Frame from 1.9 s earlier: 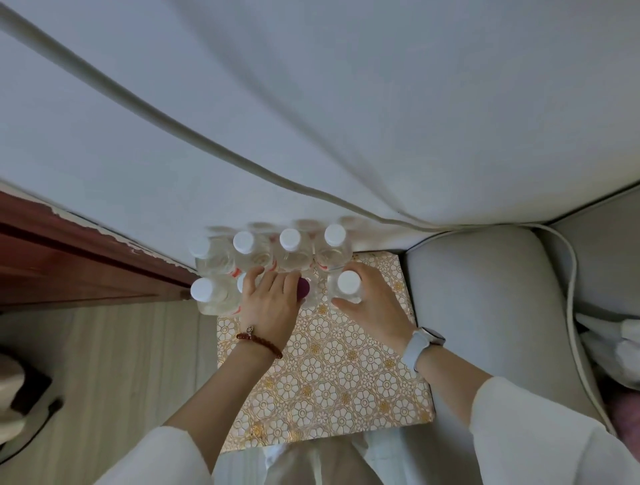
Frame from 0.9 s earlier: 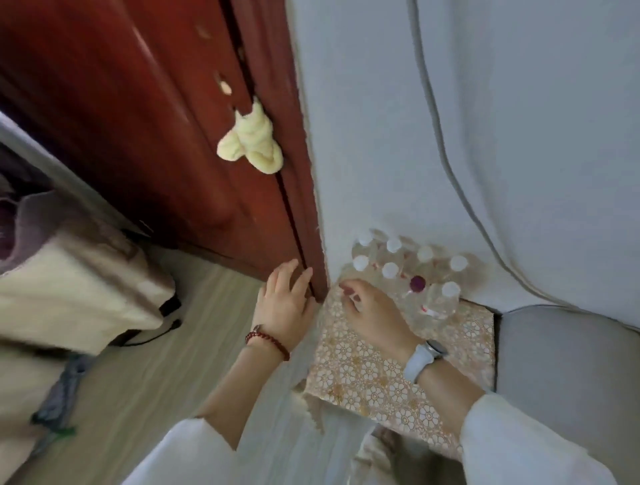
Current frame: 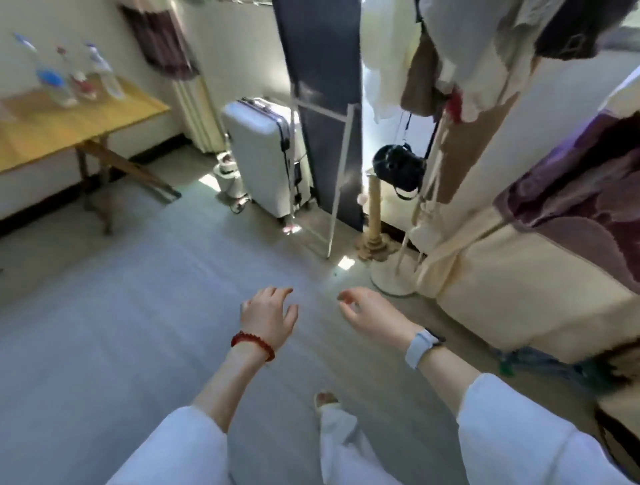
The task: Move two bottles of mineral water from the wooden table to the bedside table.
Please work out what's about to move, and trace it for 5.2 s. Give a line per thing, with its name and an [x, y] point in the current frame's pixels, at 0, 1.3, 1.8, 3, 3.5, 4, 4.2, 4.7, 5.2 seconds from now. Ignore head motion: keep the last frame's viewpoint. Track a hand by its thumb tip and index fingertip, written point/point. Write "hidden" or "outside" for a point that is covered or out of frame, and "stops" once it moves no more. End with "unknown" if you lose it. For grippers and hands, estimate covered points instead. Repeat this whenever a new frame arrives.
red-capped water bottle: [80, 76] [80, 76] [80, 76] [113, 61] [186, 82] [261, 156] [302, 193] [441, 434] outside
white-capped clear water bottle: [109, 78] [109, 78] [109, 78] [132, 58] [189, 95] [236, 179] [261, 220] outside outside
left hand: [296, 301]/[293, 284] [77, 83]/[76, 84] [71, 66]/[64, 63] [111, 51]/[112, 54] [185, 67]/[198, 68] [260, 148]/[275, 143] [300, 185]/[321, 180] [446, 458]/[503, 472] unknown
right hand: [343, 304]/[342, 299] [111, 80]/[114, 84] [92, 59]/[101, 54] [114, 45]/[130, 43] [173, 65]/[200, 79] [232, 141]/[251, 168] [265, 181]/[274, 211] outside unknown

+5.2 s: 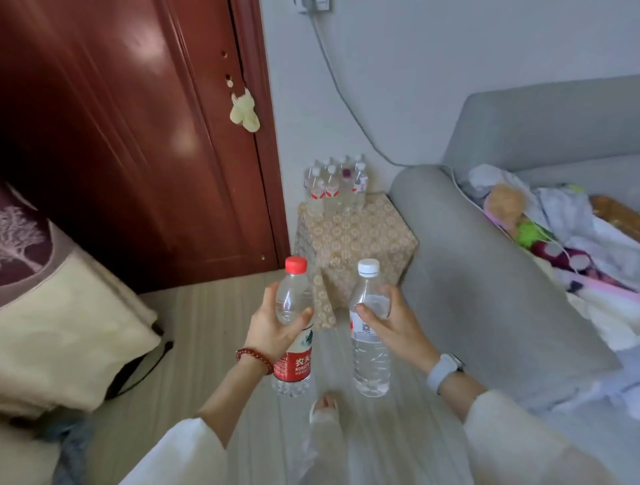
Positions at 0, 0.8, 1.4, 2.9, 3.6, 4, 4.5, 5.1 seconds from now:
red-capped water bottle: [294, 328] [320, 194] [319, 198] hidden hidden hidden hidden hidden
white-capped clear water bottle: [370, 329] [346, 190] [336, 185] hidden hidden hidden hidden hidden
left hand: [309, 314]/[288, 289] [329, 202]/[314, 192] [327, 205]/[313, 196] outside unknown
right hand: [356, 310]/[374, 293] [342, 201]/[345, 189] [331, 196]/[338, 188] outside unknown

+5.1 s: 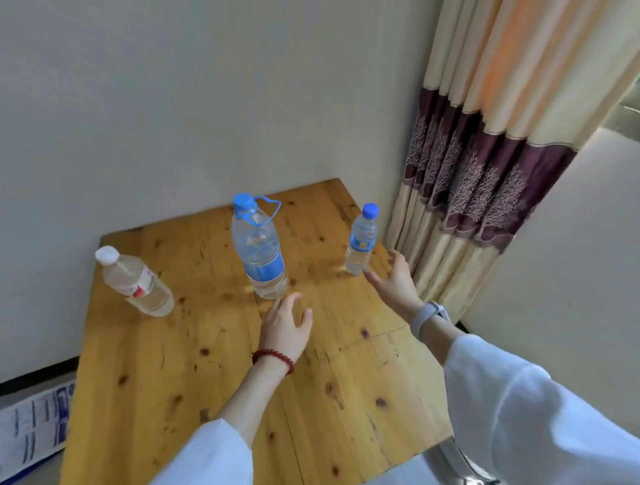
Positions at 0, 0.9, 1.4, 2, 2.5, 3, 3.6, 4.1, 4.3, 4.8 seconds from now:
white-capped water bottle with red and white label: [137, 284] [137, 284] [137, 277] [256, 338] hidden hidden hidden hidden hidden hidden
small blue-capped water bottle: [362, 240] [291, 337] [195, 332] [286, 397] hidden hidden hidden hidden hidden hidden
left hand: [308, 308]/[301, 296] [220, 332]/[213, 319] [153, 280]/[112, 268] [261, 352]/[254, 307] unknown
right hand: [362, 268]/[389, 250] [280, 321]/[291, 310] [186, 322]/[197, 309] [295, 375]/[311, 368] unknown

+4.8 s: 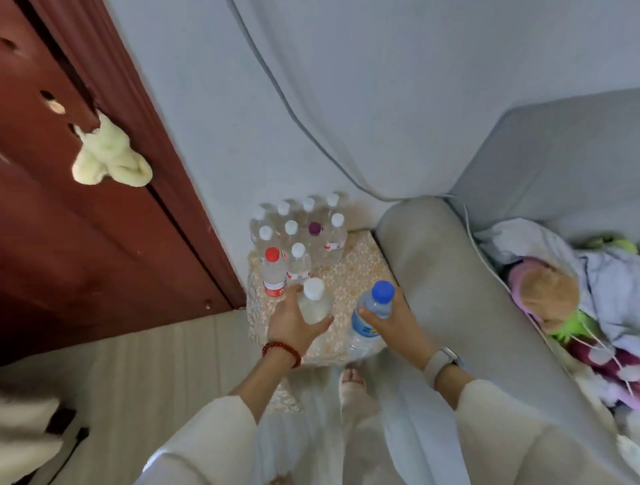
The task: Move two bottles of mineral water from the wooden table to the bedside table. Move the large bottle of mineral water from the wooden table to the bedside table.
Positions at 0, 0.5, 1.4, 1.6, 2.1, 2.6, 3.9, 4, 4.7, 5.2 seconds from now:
white-capped water bottle with red and white label: [314, 306] [334, 272] [329, 256] [328, 253] [323, 257] stops
small blue-capped water bottle: [371, 317] [359, 273] [346, 262] [342, 260] [345, 248] [345, 263] stops
left hand: [335, 315]/[305, 284] [350, 278]/[322, 261] [332, 271]/[327, 254] [327, 260]/[322, 247] [320, 254]/[310, 239] outside unknown
right hand: [357, 308]/[371, 295] [354, 268]/[359, 252] [349, 247]/[348, 240] [343, 245]/[343, 236] [348, 228]/[346, 219] [108, 478]/[107, 472] unknown

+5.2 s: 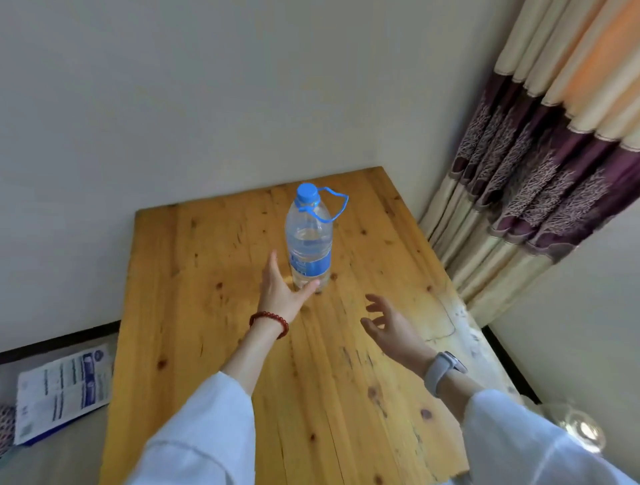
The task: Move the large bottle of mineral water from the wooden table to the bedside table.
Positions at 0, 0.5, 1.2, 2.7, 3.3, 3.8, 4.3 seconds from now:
large water bottle with blue handle: [309, 240] [318, 221] [463, 347] hidden hidden hidden hidden
left hand: [319, 281]/[274, 249] [333, 218]/[307, 204] [484, 350]/[453, 307] unknown
right hand: [361, 317]/[365, 293] [335, 275]/[352, 257] [450, 390]/[486, 359] unknown

